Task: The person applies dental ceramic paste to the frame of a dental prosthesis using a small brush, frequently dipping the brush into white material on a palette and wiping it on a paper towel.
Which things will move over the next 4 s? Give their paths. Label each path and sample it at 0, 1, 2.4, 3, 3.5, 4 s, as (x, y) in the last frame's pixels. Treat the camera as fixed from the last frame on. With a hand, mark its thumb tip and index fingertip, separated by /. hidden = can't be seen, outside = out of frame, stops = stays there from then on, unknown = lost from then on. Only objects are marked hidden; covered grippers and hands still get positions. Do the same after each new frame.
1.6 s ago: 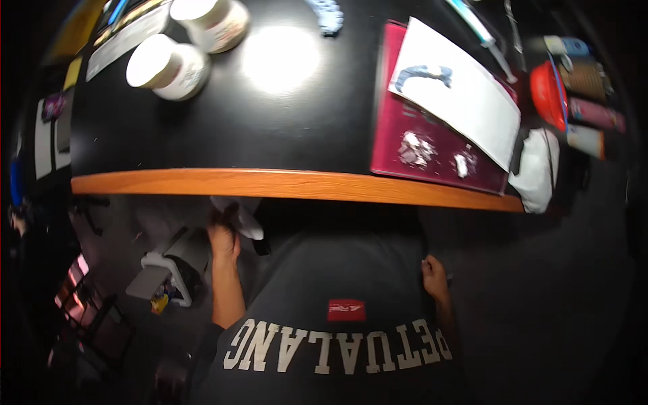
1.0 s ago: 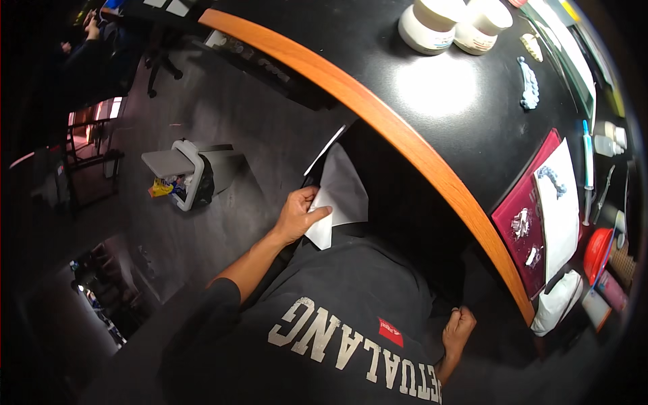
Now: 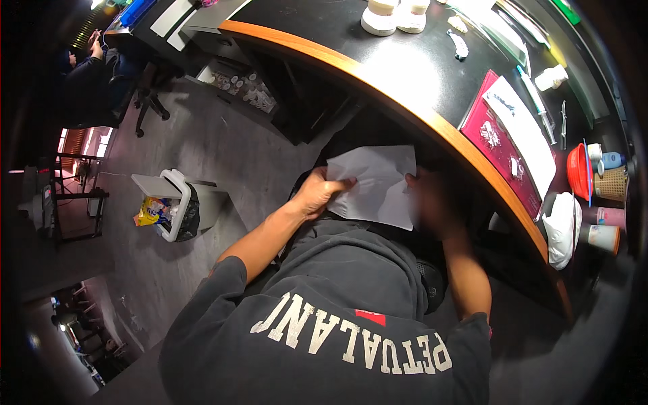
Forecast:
large white folded tissue: (373, 185) (364, 190) (364, 182) (361, 185) (363, 184) (357, 182)
left hand: (353, 180)/(357, 175) (331, 183)/(325, 175) (334, 168)/(334, 163) (355, 178)/(353, 169) (373, 174)/(366, 177) (373, 174)/(367, 174)
right hand: (411, 174)/(400, 171) (402, 192)/(400, 184) (407, 191)/(397, 189) (369, 183)/(370, 181) (374, 183)/(379, 183) (365, 226)/(370, 219)

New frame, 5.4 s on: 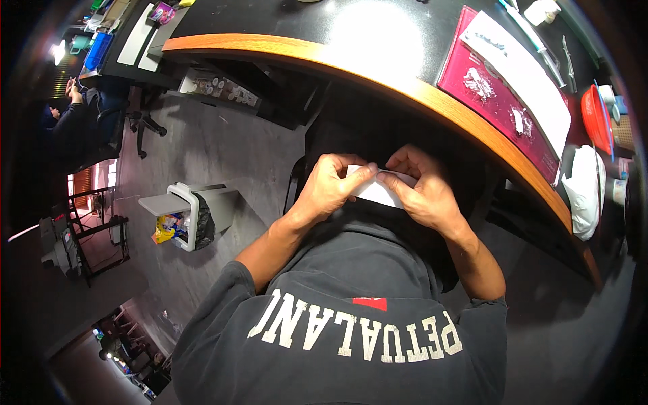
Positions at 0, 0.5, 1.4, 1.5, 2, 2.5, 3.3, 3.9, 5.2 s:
large white folded tissue: (379, 186) (365, 178) (381, 194) (383, 194) (381, 192) (373, 192) (376, 180) outside outside
small torn white tissue piece: hidden hidden hidden hidden hidden hidden (372, 208) (591, 136) (535, 52)
left hand: (371, 165)/(371, 181) (372, 164)/(370, 166) (373, 166)/(380, 187) (372, 165)/(380, 185) (384, 176)/(383, 182) (381, 172)/(382, 178) (384, 167)/(386, 173) outside (475, 33)/(468, 20)
right hand: (383, 176)/(389, 170) (372, 227)/(379, 224) (381, 188)/(389, 159) (389, 186)/(394, 163) (394, 189)/(397, 177) (383, 197)/(379, 183) (384, 224)/(382, 221) (593, 121)/(602, 111) (535, 45)/(538, 38)

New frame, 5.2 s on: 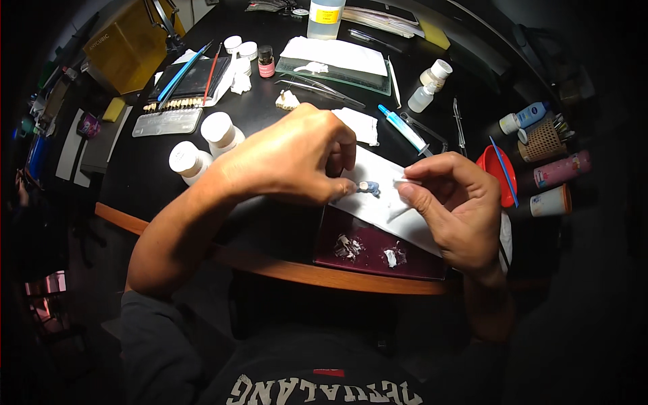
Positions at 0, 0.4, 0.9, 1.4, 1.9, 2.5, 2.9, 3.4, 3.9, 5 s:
small torn white tissue piece: (401, 196) (385, 189) (400, 190) (400, 190) (400, 190) (400, 190) (404, 197) (414, 260) (388, 256) (409, 260)
small brush with red-brown handle: hidden hidden hidden (491, 229) (490, 243) (459, 235) (430, 200) (445, 220) (423, 247) (450, 250)
left hand: (345, 186)/(339, 167) (339, 194)/(336, 180) (336, 198)/(335, 182) (332, 194)/(332, 170) (342, 177)/(330, 161) (340, 175)/(330, 160) (346, 198)/(343, 174) (340, 196)/(342, 173) (340, 197)/(343, 169) (340, 190)/(338, 161)
right hand: (402, 186)/(407, 175) (389, 176)/(392, 164) (431, 172)/(434, 163) (503, 247)/(505, 239) (496, 266)/(503, 251) (452, 240)/(451, 229) (411, 185)/(418, 173) (435, 250)/(460, 237) (404, 256)/(418, 255) (425, 271)/(447, 267)

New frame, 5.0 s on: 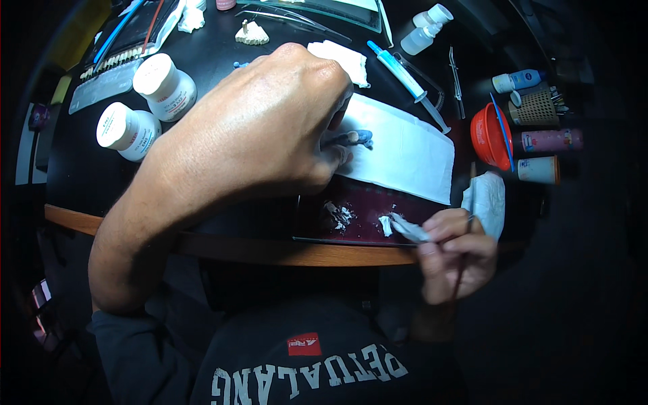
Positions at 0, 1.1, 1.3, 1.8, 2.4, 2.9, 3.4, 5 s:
small torn white tissue piece: (409, 229) hidden hidden (435, 222) stops
blue dental model with ceramic crown: (350, 138) (393, 147) (413, 150) (417, 145) (395, 79) (397, 89) (396, 95) (383, 82)
small brush with red-brown handle: (470, 228) (473, 200) (475, 192) (500, 178) (430, 275) (424, 279) (433, 266) hidden
left hand: (321, 143)/(319, 106) (362, 151)/(355, 139) (386, 166)/(374, 150) (388, 161)/(383, 147) (387, 108)/(367, 85) (396, 120)/(371, 107) (370, 115)/(361, 104) (368, 104)/(357, 87)
right hand: (426, 240)/(452, 238) (431, 188)/(449, 174) (430, 175)/(447, 164) (511, 202)/(484, 166) (414, 263)/(425, 258) (410, 266)/(418, 265) (427, 264)/(437, 256) unknown

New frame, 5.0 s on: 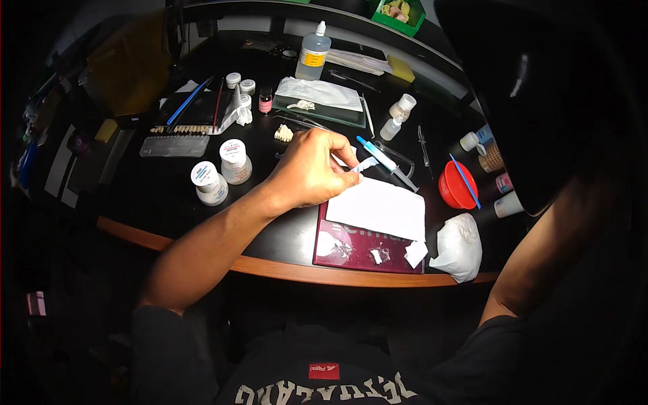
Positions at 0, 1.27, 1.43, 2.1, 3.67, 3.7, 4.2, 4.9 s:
blue dental model with ceramic crown: (366, 164) hidden hidden (363, 173) (359, 178) (360, 179) (358, 171) (365, 184)
small brush with red-brown handle: hidden hidden hidden (522, 271) hidden hidden hidden (432, 221)
black desk lamp: (526, 96) (447, 131) (447, 131) (457, 103) hidden hidden (493, 56) (497, 46)
left hand: (357, 179)/(351, 170) (365, 200)/(361, 183) (366, 205)/(359, 195) (360, 199)/(369, 164) (362, 205)/(372, 170) (361, 206)/(371, 171) (360, 200)/(366, 163) (366, 214)/(373, 175)

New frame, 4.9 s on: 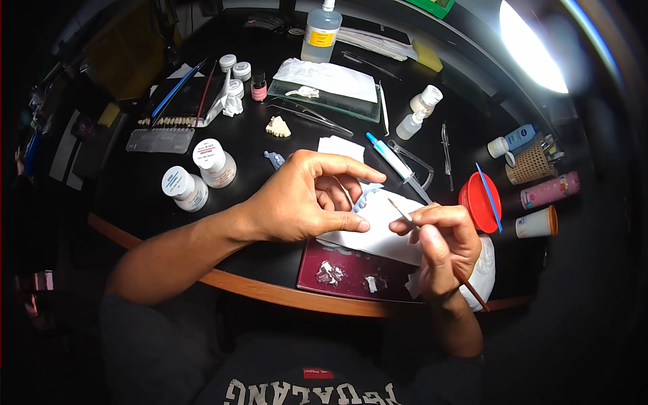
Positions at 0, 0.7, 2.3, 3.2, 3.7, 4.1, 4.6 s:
blue dental model with ceramic crown: (366, 194) (376, 209) (377, 214) (378, 215) (378, 213) (378, 220) (375, 195)
small brush with red-brown handle: (441, 254) (429, 266) (420, 273) (419, 275) (421, 274) (423, 280) (419, 330)
left hand: (363, 233)/(378, 183) (369, 247)/(388, 193) (368, 251)/(391, 202) (369, 252)/(392, 203) (370, 251)/(393, 201) (370, 256)/(394, 208) (366, 230)/(386, 182)
right hand: (425, 229)/(420, 217) (405, 244)/(411, 232) (396, 252)/(404, 247) (392, 254)/(401, 250) (399, 252)/(405, 247) (399, 256)/(410, 253) (397, 312)/(406, 311)

